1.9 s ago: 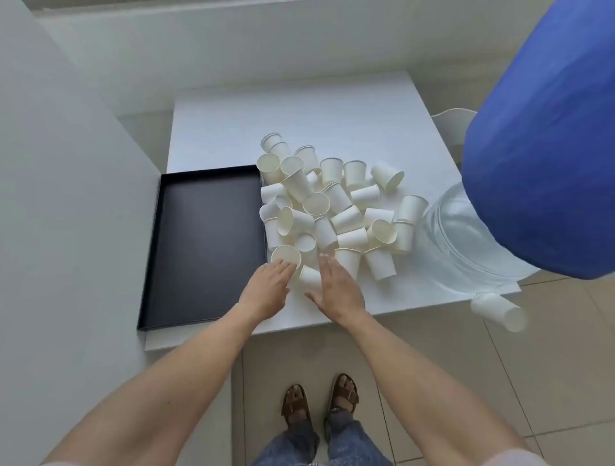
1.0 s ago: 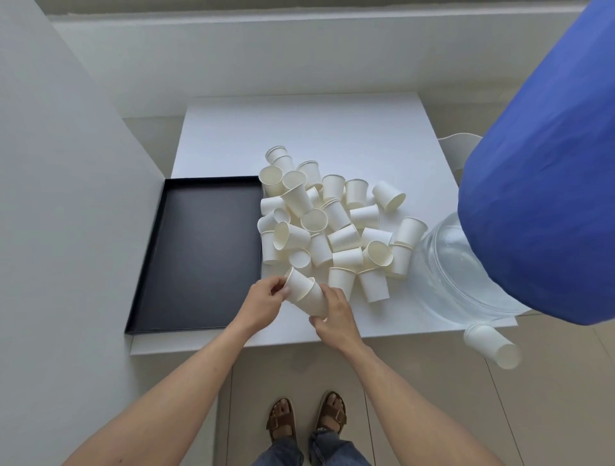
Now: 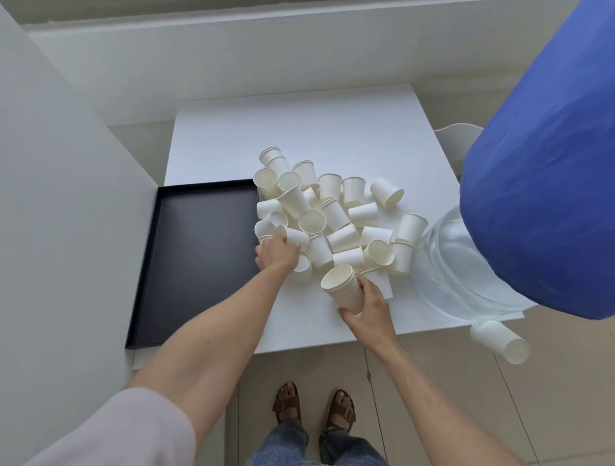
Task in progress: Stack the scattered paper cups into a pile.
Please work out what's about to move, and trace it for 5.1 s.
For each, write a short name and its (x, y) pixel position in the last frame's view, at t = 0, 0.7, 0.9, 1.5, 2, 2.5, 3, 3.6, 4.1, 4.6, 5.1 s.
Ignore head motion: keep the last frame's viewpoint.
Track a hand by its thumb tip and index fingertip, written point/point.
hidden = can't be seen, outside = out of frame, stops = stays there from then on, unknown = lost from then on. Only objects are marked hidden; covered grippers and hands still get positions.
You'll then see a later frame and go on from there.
tall stack of white paper cups: (344, 288) (326, 282) (326, 280) (345, 302) (341, 297) (335, 290) (329, 296) (331, 293) (323, 285) (330, 284) (323, 288)
white paper cup: (292, 238) (313, 258) hidden hidden hidden hidden hidden hidden hidden hidden hidden
white paper cup: (302, 266) (302, 266) (302, 266) (302, 266) (302, 265) (298, 282) (301, 257) (305, 275) hidden hidden hidden
left hand: (295, 242)/(286, 242) (303, 261)/(296, 268) (319, 266)/(310, 279) (313, 279)/(300, 241) (292, 257)/(281, 253) (306, 294)/(285, 258) (299, 289)/(293, 288) (278, 274)/(279, 273) (293, 291)/(304, 275) (282, 258)/(268, 243) (272, 263)/(273, 265)
right hand: (341, 309)/(351, 278) (320, 299)/(330, 269) (319, 299)/(330, 271) (339, 325)/(356, 297) (334, 319)/(350, 293) (328, 312)/(344, 285) (326, 320)/(336, 292) (333, 314)/(335, 281) (321, 309)/(331, 279) (326, 308)/(337, 284) (322, 312)/(330, 284)

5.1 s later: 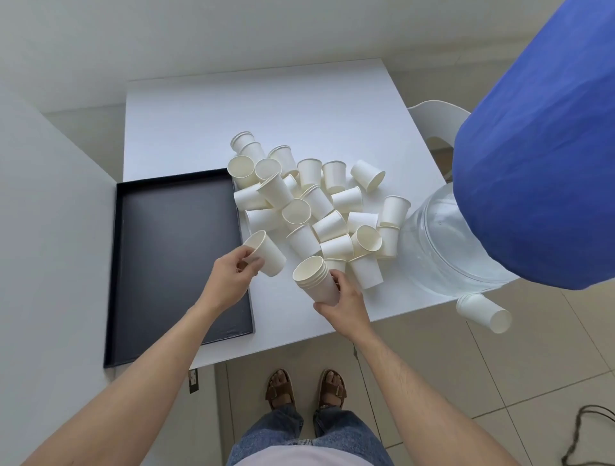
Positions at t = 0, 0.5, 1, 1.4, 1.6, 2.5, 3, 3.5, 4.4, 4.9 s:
tall stack of white paper cups: (316, 281) (298, 272) (319, 275) (332, 267) (331, 268) (357, 274) (364, 285) (365, 278) (361, 293) (310, 273)
white paper cup: (265, 254) (286, 258) hidden hidden hidden hidden hidden hidden hidden hidden
white paper cup: (262, 221) (262, 221) (260, 219) (256, 225) (271, 231) hidden hidden hidden hidden hidden
white paper cup: (485, 313) (485, 313) (485, 313) (485, 313) (485, 313) (485, 313) (485, 311) (502, 326) (371, 310) hidden
left hand: (261, 261)/(262, 263) (291, 271)/(292, 269) (263, 224)/(244, 226) (248, 234)/(250, 242) (260, 242)/(264, 244) (366, 290)/(346, 248) (373, 303)/(353, 252) (374, 292)/(359, 247) (367, 293)/(353, 269) (329, 284)/(291, 240)
right hand: (317, 305)/(323, 276) (292, 297)/(302, 270) (317, 300)/(326, 272) (330, 293)/(342, 263) (331, 294)/(340, 264) (356, 299)/(379, 275) (482, 311)/(520, 304) (497, 328)/(518, 321) (376, 303)/(371, 289) (348, 284)/(355, 275)

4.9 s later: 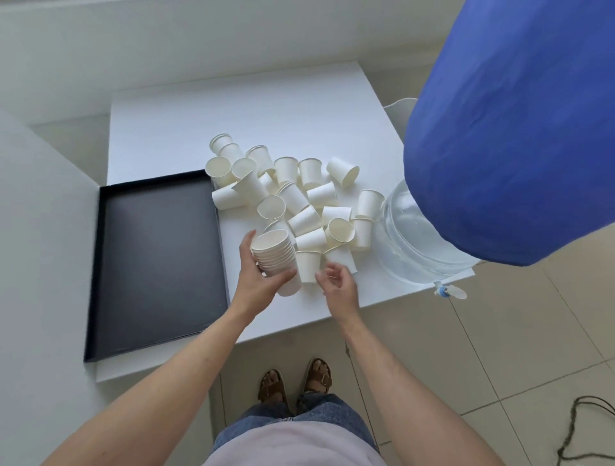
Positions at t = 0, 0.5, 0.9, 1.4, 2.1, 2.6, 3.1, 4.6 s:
tall stack of white paper cups: (277, 261) (252, 260) (246, 249) (253, 250) (235, 253) (261, 262) (274, 250) (280, 250)
white paper cup: (342, 258) (338, 263) (323, 289) (269, 269) hidden hidden hidden hidden
white paper cup: (308, 266) (308, 266) (308, 266) (308, 266) (308, 264) (293, 218) (284, 228) hidden
white paper cup: (339, 232) (339, 232) (339, 232) (339, 232) (339, 232) (339, 232) (339, 232) (294, 221)
left hand: (295, 271)/(258, 231) (271, 267)/(234, 237) (263, 251)/(223, 233) (269, 255)/(240, 229) (251, 259)/(219, 228) (271, 275)/(260, 238) (285, 263)/(277, 222) (290, 265)/(275, 218)
right hand: (316, 271)/(324, 264) (329, 272)/(347, 258) (317, 306)/(330, 282) (249, 275)/(267, 253) (297, 272)/(319, 262) (279, 226)/(307, 214) (279, 236)/(284, 235) (305, 236)/(303, 237)

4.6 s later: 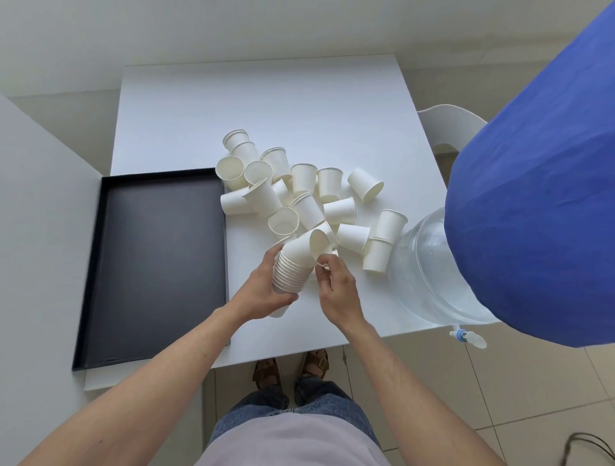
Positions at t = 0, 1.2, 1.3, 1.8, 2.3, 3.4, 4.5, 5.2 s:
tall stack of white paper cups: (289, 278) (285, 286) (285, 288) (280, 287) (275, 284) (255, 293) (276, 303) (275, 288)
white paper cup: (263, 198) (263, 198) (263, 198) (263, 198) (263, 198) hidden (291, 260) hidden
white paper cup, base of a short stack: (291, 250) (291, 250) (291, 250) (291, 250) (291, 250) (282, 245) (279, 242) (279, 242)
left hand: (299, 296)/(287, 241) (282, 312)/(278, 257) (283, 315)/(281, 259) (285, 307)/(281, 247) (284, 287)/(258, 243) (269, 300)/(237, 254) (288, 319)/(268, 264) (287, 301)/(263, 248)
right hand: (319, 266)/(316, 266) (340, 267)/(335, 277) (329, 267)/(324, 273) (286, 281)/(288, 261) (297, 262)/(304, 257) (294, 277)/(293, 253) (286, 270)/(298, 253) (274, 264)/(277, 258)

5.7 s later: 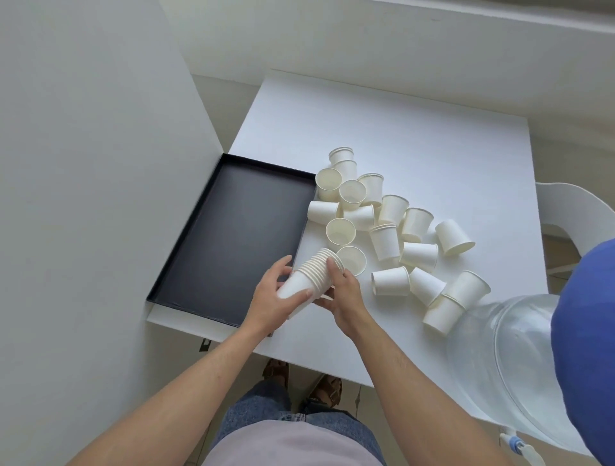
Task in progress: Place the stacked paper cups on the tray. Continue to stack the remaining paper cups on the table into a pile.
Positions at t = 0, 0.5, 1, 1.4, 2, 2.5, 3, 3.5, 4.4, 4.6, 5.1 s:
tall stack of white paper cups: (307, 280) (228, 237) (211, 210) (203, 205) (192, 205) stops
white paper cup, base of a short stack: (351, 260) (351, 260) (351, 260) (351, 260) (351, 260) (351, 260) (350, 268) (352, 270) (347, 271) stops
white paper cup: (340, 233) (340, 233) (340, 233) (340, 233) (340, 233) (340, 233) (329, 229) (344, 249) hidden hidden hidden
white paper cup: (390, 282) (390, 282) (390, 282) (390, 282) (390, 282) (390, 282) (390, 282) (390, 282) (390, 282) (390, 281) (362, 267)
left hand: (311, 290)/(291, 255) (224, 247)/(196, 221) (211, 210)/(194, 182) (200, 208)/(185, 176) (226, 208)/(212, 186) (326, 256)/(336, 231) (323, 238)/(322, 241) (332, 254)/(336, 254) (354, 287)/(342, 247) (348, 290)/(341, 255) (351, 292)/(350, 259)
right hand: (327, 259)/(320, 265) (249, 231)/(254, 226) (201, 220)/(201, 207) (197, 218)/(198, 197) (235, 234)/(247, 212) (347, 283)/(353, 264) (347, 282)/(352, 283) (333, 272)/(354, 267) (390, 283)/(408, 279) (393, 281)/(401, 290) (373, 283)/(370, 281)

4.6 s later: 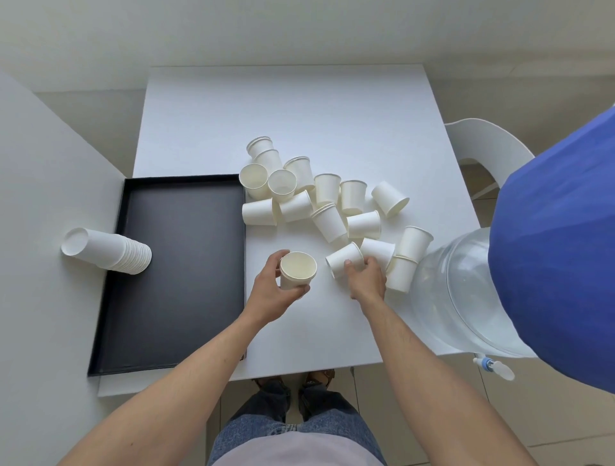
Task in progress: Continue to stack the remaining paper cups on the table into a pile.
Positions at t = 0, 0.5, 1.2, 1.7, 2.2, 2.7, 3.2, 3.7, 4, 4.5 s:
white paper cup, base of a short stack: (297, 272) (299, 272) (327, 264) (324, 268) (323, 274) (318, 273) (305, 270) (295, 263) (293, 256) (282, 259)
white paper cup: (345, 260) (313, 259) hidden hidden hidden hidden hidden hidden hidden hidden
white paper cup: (378, 252) (378, 252) (378, 252) (366, 256) (335, 261) hidden hidden hidden hidden hidden
white paper cup: (364, 225) (364, 225) (364, 225) (364, 225) (364, 225) (364, 225) (366, 231) (310, 245) (298, 246) hidden
left hand: (307, 287)/(290, 253) (311, 287)/(300, 254) (332, 282)/(323, 237) (329, 287)/(315, 241) (330, 292)/(316, 245) (323, 292)/(316, 249) (311, 287)/(301, 246) (302, 280)/(295, 237) (301, 275)/(286, 225) (290, 273)/(276, 231)
right hand: (348, 260)/(357, 265) (329, 271)/(325, 270) (386, 256)/(396, 256) (380, 264)/(376, 267) (352, 271)/(348, 273) (374, 252)/(391, 248) (378, 240)/(376, 247) (326, 256)/(328, 257) (311, 257)/(305, 249) (320, 222)/(330, 193)

